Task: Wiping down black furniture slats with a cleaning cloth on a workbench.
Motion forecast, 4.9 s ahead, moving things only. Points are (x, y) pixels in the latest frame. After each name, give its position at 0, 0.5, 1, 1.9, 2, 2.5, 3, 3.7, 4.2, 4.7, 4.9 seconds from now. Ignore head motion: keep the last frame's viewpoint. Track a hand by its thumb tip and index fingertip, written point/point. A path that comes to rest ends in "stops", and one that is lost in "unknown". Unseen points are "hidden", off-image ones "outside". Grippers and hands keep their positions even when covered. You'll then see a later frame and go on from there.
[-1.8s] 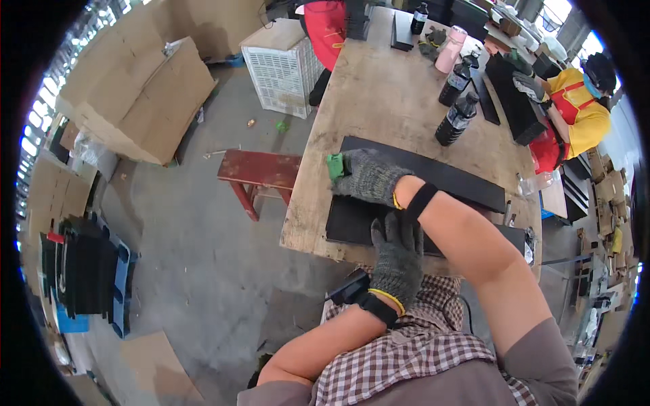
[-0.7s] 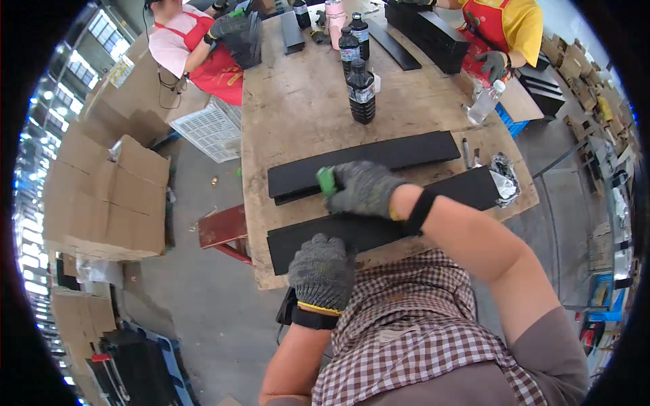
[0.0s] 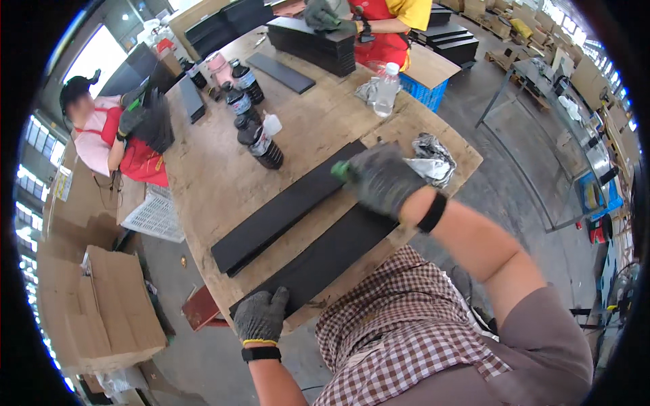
small green hand tool: (341, 172) (432, 131) (409, 169) (362, 193) (363, 217) (413, 177) (415, 169) (288, 205) (244, 330) (218, 285) (222, 274)
left hand: (283, 291)/(271, 300) (240, 308)/(235, 312) (239, 319)/(236, 317) (307, 292)/(266, 261) (335, 294)/(294, 263) (392, 262)/(356, 233) (225, 341)/(206, 350) (343, 271)/(295, 254) (339, 262)/(323, 241) (346, 258)/(318, 237) (341, 262)/(315, 242)
right hand: (349, 187)/(354, 183) (422, 146)/(427, 146) (401, 180)/(403, 178) (349, 199)/(340, 197) (360, 213)/(349, 208) (408, 175)/(392, 169) (405, 171)/(389, 169) (293, 243)/(275, 228) (253, 333)/(245, 326) (225, 296)/(224, 284) (233, 294)/(234, 281)

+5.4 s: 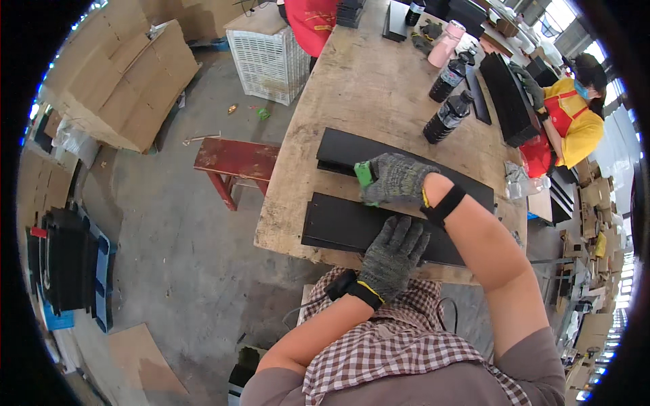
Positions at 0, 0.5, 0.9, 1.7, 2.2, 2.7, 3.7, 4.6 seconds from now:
small green hand tool: (364, 175) (410, 189) (460, 210) (516, 242) (510, 264) (476, 284) (363, 265) (374, 271)
left hand: (416, 260)/(424, 234) (413, 261)/(423, 238) (406, 259)/(414, 237) (408, 256)/(411, 236) (405, 254)/(410, 235) (405, 255)/(410, 234) (317, 210)/(296, 164) (308, 209)/(291, 176)
right hand: (362, 198)/(369, 188) (406, 210)/(412, 197) (458, 221)/(460, 212) (504, 242)/(505, 239) (499, 264)/(500, 260) (465, 272)/(473, 264) (358, 261)/(351, 243) (379, 263)/(373, 242)

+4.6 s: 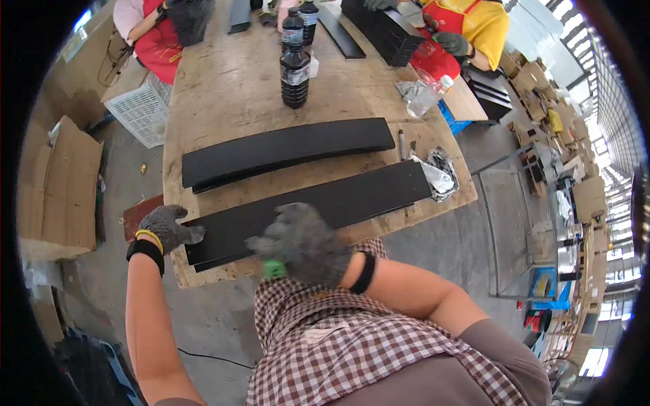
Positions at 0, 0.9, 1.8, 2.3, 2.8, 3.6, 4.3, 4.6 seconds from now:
small green hand tool: (274, 269) (441, 206) (438, 171) (461, 167) (427, 158) stops
long black furniture slat: (315, 208) (313, 210) (316, 207) (331, 205) (303, 214) stops
left hand: (201, 237)/(181, 213) (190, 263)/(179, 253) (207, 228)/(181, 220) (302, 228)/(267, 185) (307, 230)/(266, 197) (339, 228)/(304, 190) (302, 230)/(259, 196) (329, 236)/(290, 189)
right hand: (277, 259)/(258, 242) (431, 204)/(430, 192) (413, 157)/(416, 144) (443, 156)/(443, 149) (416, 153)/(404, 148) (412, 152)/(401, 147) stops

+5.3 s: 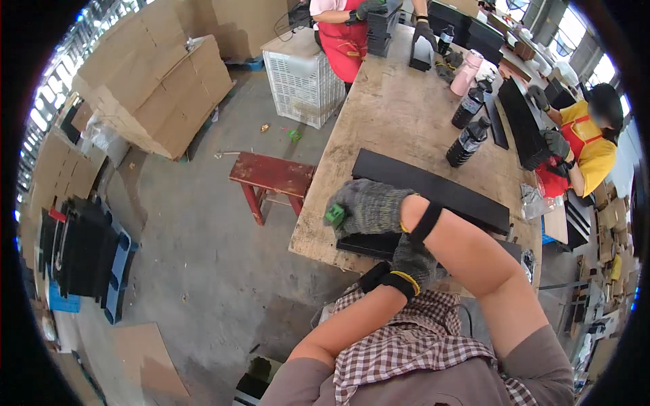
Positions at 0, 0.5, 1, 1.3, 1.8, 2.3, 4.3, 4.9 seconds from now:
small green hand tool: (334, 215) (334, 212) (357, 170) (360, 185) (360, 180) (448, 205) (529, 250) (512, 289)
left hand: (446, 252)/(441, 224) (451, 255)/(444, 222) (444, 254)/(444, 224) (440, 258)/(439, 236) (439, 261)/(439, 237) (435, 267)/(442, 249) (418, 267)/(425, 247) (417, 266)/(422, 245)
right hand: (344, 229)/(335, 215) (349, 221)/(340, 210) (346, 191)/(351, 182) (357, 205)/(362, 194) (363, 204)/(368, 195) (446, 224)/(452, 217) (520, 254)/(521, 256) (506, 278)/(508, 275)

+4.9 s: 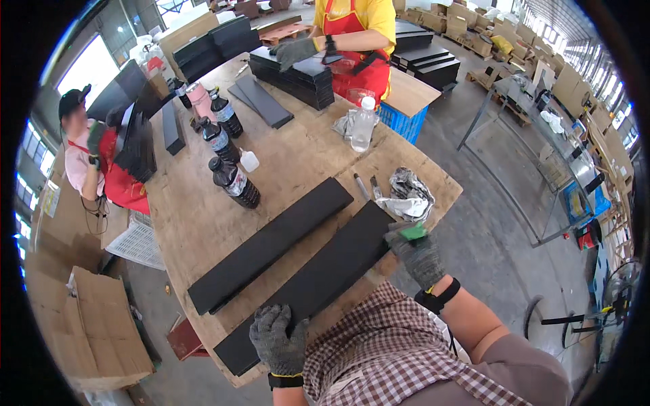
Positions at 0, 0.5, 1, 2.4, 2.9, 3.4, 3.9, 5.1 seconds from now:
small green hand tool: (412, 232) (418, 235) (394, 263) (396, 279) (394, 276) (399, 274) hidden (275, 371)
left hand: (303, 324)/(286, 311) (304, 325)/(285, 312) (303, 322)/(284, 311) outside outside outside (297, 380)/(270, 358) (233, 323)/(234, 316)
right hand: (393, 234)/(395, 227) (393, 239)/(392, 231) (375, 264)/(371, 255) (363, 286)/(356, 275) (366, 285)/(358, 275) (370, 280)/(360, 269) (346, 312)/(332, 305) (270, 364)/(251, 359)

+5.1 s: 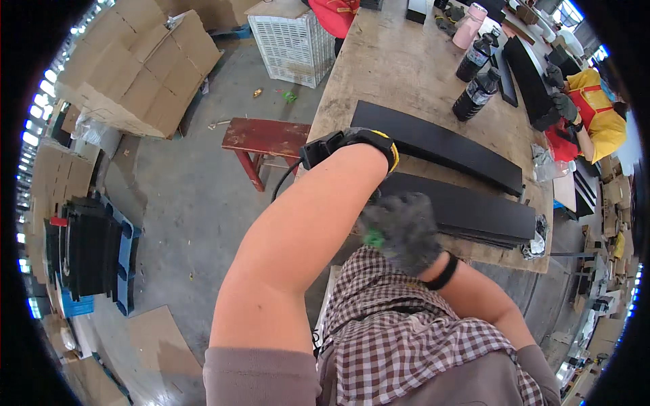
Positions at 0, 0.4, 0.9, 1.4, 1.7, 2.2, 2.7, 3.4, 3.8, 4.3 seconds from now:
small green hand tool: (374, 240) (368, 239) (469, 255) (427, 243) (451, 243) (440, 246) (488, 257) (507, 260) (447, 250) (457, 258)
left hand: (374, 165)/(373, 161) (355, 164)/(355, 157) (347, 190)/(340, 158) (340, 190)/(337, 158) (352, 195)/(345, 163) (344, 175)/(345, 160) (346, 188)/(343, 160) (343, 185)/(339, 159) (345, 181)/(343, 157) (341, 186)/(339, 156)
right hand: (375, 229)/(369, 208) (381, 237)/(378, 211) (465, 242)/(474, 225) (425, 238)/(431, 214) (438, 237)/(449, 218) (433, 242)/(439, 217) (470, 244)/(478, 227) (484, 242)/(496, 232) (435, 230)/(446, 219) (452, 233)/(459, 223)

